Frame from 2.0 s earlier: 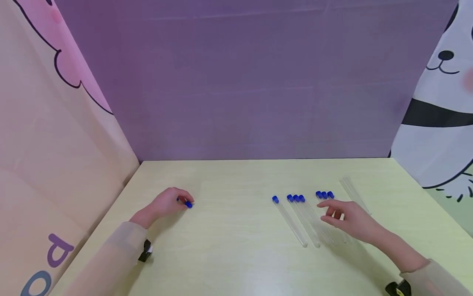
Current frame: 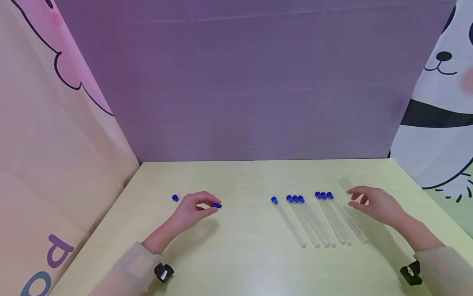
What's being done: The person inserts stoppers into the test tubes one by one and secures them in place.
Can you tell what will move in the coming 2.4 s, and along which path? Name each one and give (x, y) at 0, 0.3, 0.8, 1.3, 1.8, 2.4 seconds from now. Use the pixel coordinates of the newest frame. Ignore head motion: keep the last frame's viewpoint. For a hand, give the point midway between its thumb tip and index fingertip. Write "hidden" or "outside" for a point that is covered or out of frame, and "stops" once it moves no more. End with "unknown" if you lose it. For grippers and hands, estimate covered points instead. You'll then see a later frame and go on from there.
small blue stopper: (217, 206) (223, 208) (227, 212) (232, 212) (242, 211) (245, 209)
clear test tube: (352, 199) (352, 199) (352, 199) (351, 199) (350, 197) (345, 187)
left hand: (214, 205) (219, 208) (224, 211) (228, 211) (237, 211) (240, 208)
right hand: (338, 198) (338, 193) (338, 192) (337, 194) (334, 195) (334, 189)

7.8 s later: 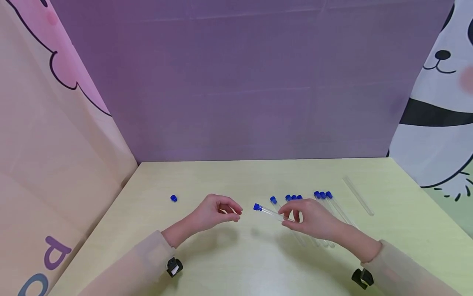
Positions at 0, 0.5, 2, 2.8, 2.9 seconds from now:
small blue stopper: (257, 207) (257, 203) (264, 201) stops
clear test tube: (284, 217) (279, 217) (275, 226) stops
left hand: (234, 213) (211, 219) (177, 212) (169, 202) (169, 201)
right hand: (274, 218) (268, 216) (265, 215) (282, 216) (286, 217)

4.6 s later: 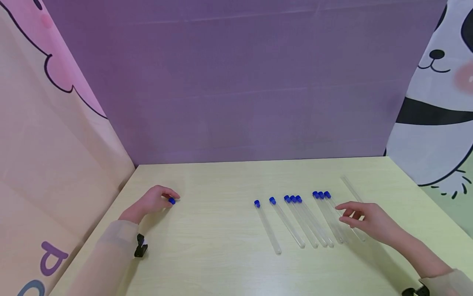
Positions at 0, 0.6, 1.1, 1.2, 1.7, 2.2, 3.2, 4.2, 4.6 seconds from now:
small blue stopper: (171, 201) (173, 201) (179, 198) (182, 198) (201, 203) (212, 211) (225, 218) (228, 215) (233, 215)
clear test tube: (356, 196) (356, 196) (356, 196) (356, 196) (356, 196) (356, 196) (355, 193) (341, 185) (330, 187)
left hand: (172, 202) (172, 202) (178, 198) (181, 197) (199, 203) (209, 211) (223, 218) (225, 214) (228, 214)
right hand: (329, 212) (335, 209) (341, 202) (342, 200) (344, 195) (346, 191) (342, 192) (331, 186) (322, 189)

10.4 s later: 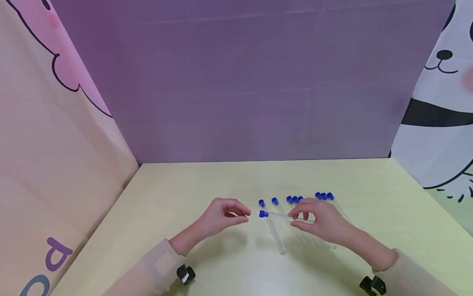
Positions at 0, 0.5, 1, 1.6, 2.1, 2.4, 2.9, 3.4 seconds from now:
small blue stopper: (263, 214) (259, 209) (248, 203) (240, 202) (241, 208) (243, 207) (247, 203) (236, 207)
clear test tube: (291, 218) (285, 218) (271, 218) (260, 220) (260, 229) (259, 230) (257, 230) (246, 234)
left hand: (242, 215) (231, 216) (215, 215) (201, 218) (193, 221) (192, 221) (186, 220) (190, 219)
right hand: (283, 220) (277, 218) (261, 217) (248, 216) (246, 220) (244, 221) (244, 218) (247, 216)

